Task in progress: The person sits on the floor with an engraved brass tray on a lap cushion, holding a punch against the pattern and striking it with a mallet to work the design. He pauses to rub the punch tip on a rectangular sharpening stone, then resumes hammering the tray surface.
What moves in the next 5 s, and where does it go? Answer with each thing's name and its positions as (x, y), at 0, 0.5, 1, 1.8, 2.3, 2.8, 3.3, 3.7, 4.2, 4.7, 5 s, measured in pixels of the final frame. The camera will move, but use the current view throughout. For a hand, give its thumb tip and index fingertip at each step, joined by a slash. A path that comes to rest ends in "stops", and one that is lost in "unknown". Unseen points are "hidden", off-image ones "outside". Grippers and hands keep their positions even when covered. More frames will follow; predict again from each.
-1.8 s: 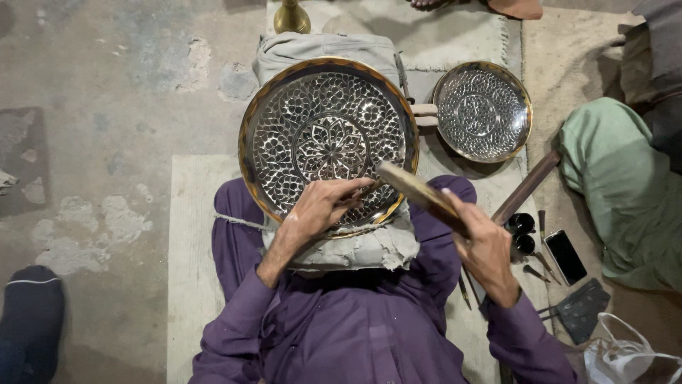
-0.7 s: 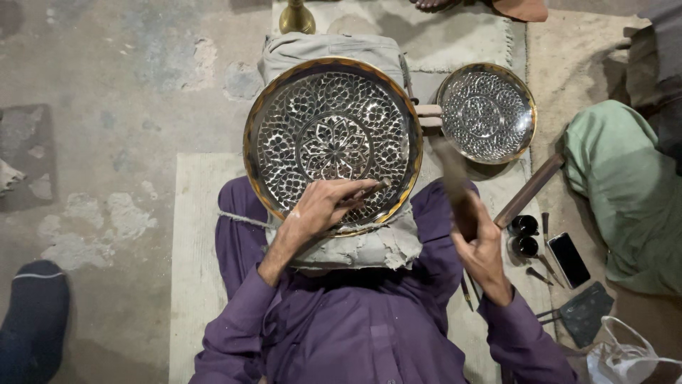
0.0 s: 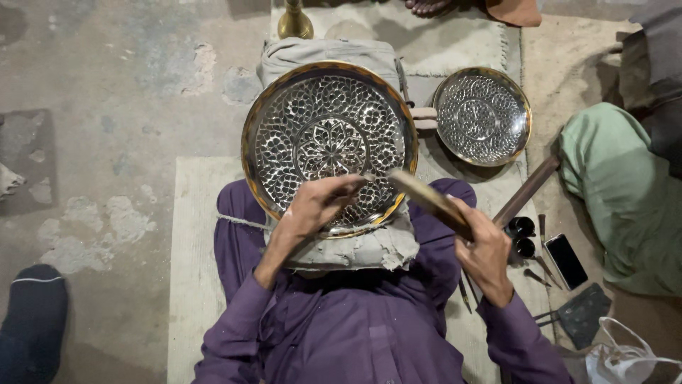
flat wooden mallet stick: (439, 207) (457, 198) (451, 180) (457, 199) (430, 183) (435, 180) (433, 183) (453, 187) (453, 199) (451, 201) (431, 189)
right hand: (461, 232)/(454, 198) (426, 228)/(435, 222) (437, 201)/(443, 181) (449, 210)/(450, 193) (454, 213)/(450, 172) (467, 197)/(453, 164) (466, 199)/(452, 171) (454, 203)/(454, 171) (452, 208)/(456, 177) (455, 211)/(458, 179) (460, 215)/(453, 183)

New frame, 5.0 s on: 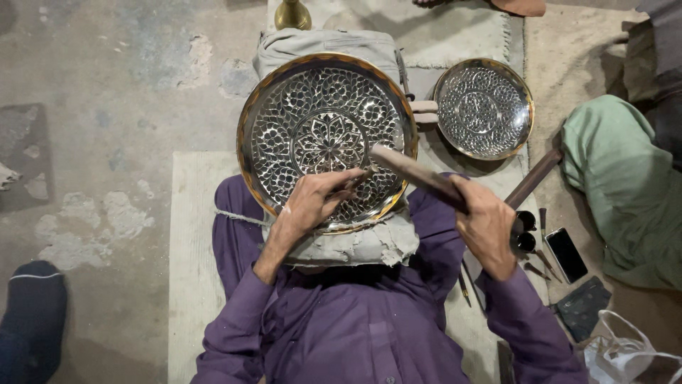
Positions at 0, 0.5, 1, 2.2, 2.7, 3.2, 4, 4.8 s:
flat wooden mallet stick: (432, 182) (430, 181) (429, 176) (412, 172) (416, 171) (427, 164) (436, 156) (432, 164)
right hand: (461, 209)/(454, 176) (459, 197)/(452, 176) (451, 202)/(446, 174) (445, 188)/(439, 157) (448, 190)/(444, 158) (451, 194)/(451, 159) (467, 176)/(458, 143) (471, 184)/(458, 156)

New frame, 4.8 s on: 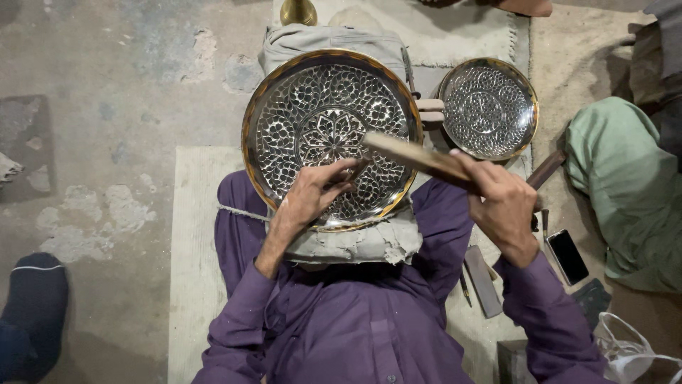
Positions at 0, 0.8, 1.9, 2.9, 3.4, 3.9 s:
flat wooden mallet stick: (435, 163) (439, 166) (437, 172) (466, 154) (416, 119) (412, 136)
small metal punch: (357, 171) (362, 167) (364, 170) (331, 161) (335, 162) (337, 164)
left hand: (351, 184)/(360, 160) (353, 184)/(360, 160) (349, 183)/(365, 160) (337, 177)/(336, 150) stops
right hand: (473, 184)/(461, 155) (468, 188)/(459, 156) (458, 191)/(455, 164) (434, 203)/(447, 172) (425, 177)/(429, 137) (435, 137)/(414, 112)

